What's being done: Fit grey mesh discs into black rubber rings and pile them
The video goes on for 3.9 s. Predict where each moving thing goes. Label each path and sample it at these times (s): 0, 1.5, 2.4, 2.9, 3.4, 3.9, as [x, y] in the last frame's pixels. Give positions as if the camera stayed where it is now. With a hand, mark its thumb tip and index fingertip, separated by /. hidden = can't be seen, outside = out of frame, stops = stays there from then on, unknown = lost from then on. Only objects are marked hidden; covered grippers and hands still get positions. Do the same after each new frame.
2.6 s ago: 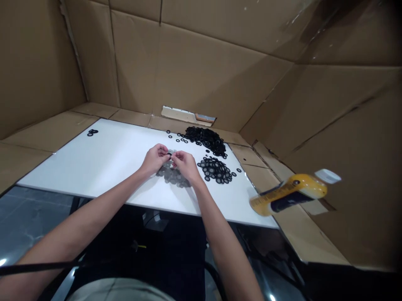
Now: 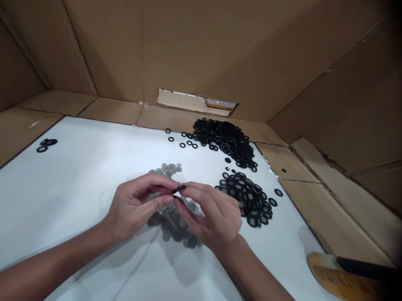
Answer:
left hand: [173, 196]/[177, 188] [173, 187]/[175, 191] [175, 186]/[174, 189] [176, 184]/[177, 190] [176, 184]/[176, 188] [174, 190]/[178, 188]
right hand: [179, 197]/[177, 194] [180, 191]/[180, 192] [177, 190]/[178, 196] [178, 190]/[180, 195] [179, 188]/[181, 194] [186, 188]/[184, 192]

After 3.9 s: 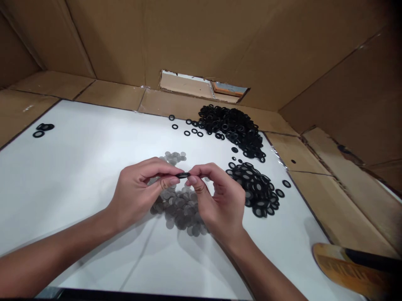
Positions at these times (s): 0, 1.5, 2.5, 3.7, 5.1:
left hand: [179, 177]/[183, 175] [180, 174]/[178, 178] [182, 176]/[179, 179] [183, 187]/[176, 172] [179, 180]/[179, 182]
right hand: [192, 175]/[190, 180] [182, 180]/[182, 184] [185, 173]/[187, 179] [197, 176]/[188, 178] [184, 174]/[185, 176]

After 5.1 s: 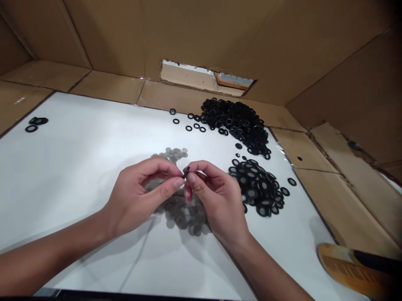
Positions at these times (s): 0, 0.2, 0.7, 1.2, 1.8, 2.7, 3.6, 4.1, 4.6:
black rubber ring with grey mesh: [186, 172] [181, 171] [178, 181] [176, 172] [175, 173] [182, 176] hidden hidden hidden
left hand: [181, 179]/[180, 181] [176, 175]/[177, 176] [180, 180]/[179, 185] [179, 173]/[176, 176] [180, 172]/[178, 179] [182, 175]/[179, 177] [158, 156]/[163, 178] [159, 158]/[164, 178] [160, 155]/[165, 165]
right hand: [185, 173]/[187, 175] [185, 171]/[185, 175] [185, 173]/[184, 177] [182, 177]/[182, 180] [179, 178]/[181, 183] [189, 178]/[191, 183] [233, 134]/[237, 130] [230, 131]/[234, 128] [231, 129]/[228, 130]

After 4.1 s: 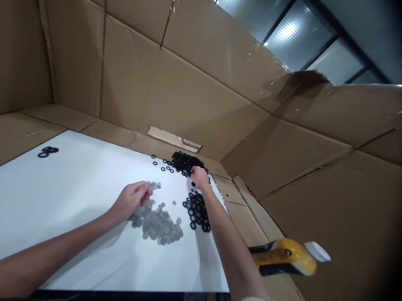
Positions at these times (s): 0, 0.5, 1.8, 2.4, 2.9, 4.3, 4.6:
black rubber ring: [191, 173] [190, 170] [152, 186] [152, 187] [152, 188] [155, 189] [153, 186]
grey mesh disc: hidden hidden [162, 202] [154, 188] stops
left hand: [149, 184]/[149, 197] [150, 182]/[150, 189] [154, 189]/[150, 191] [156, 190]/[155, 185] [155, 190]/[157, 186] [155, 190]/[154, 183] [154, 187]/[151, 183]
right hand: [190, 174]/[192, 172] [188, 173]/[187, 173] [162, 200]/[161, 203] [153, 186]/[156, 189] stops

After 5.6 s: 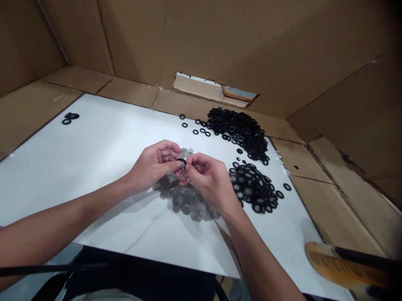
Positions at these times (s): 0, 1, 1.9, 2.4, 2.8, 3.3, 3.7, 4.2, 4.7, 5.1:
left hand: [185, 164]/[179, 155] [185, 171]/[182, 159] [184, 158]/[175, 151] [184, 166]/[178, 155] [183, 159]/[176, 151] [185, 162]/[182, 162] [185, 161]/[180, 168] [187, 161]/[184, 168] stops

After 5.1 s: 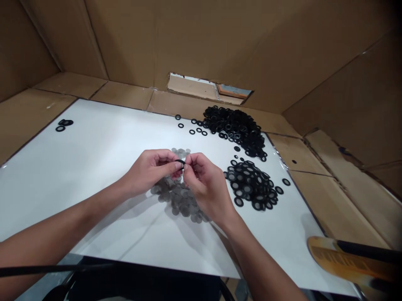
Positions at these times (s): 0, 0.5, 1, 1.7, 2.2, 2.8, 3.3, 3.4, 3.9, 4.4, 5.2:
left hand: [183, 164]/[181, 170] [184, 165]/[181, 169] [183, 164]/[180, 170] [183, 162]/[179, 167] [182, 163]/[182, 166] [183, 160]/[181, 163] [182, 159]/[182, 163] [182, 159]/[182, 163] [181, 157]/[180, 160] [182, 162]/[179, 166] [181, 158]/[179, 164]

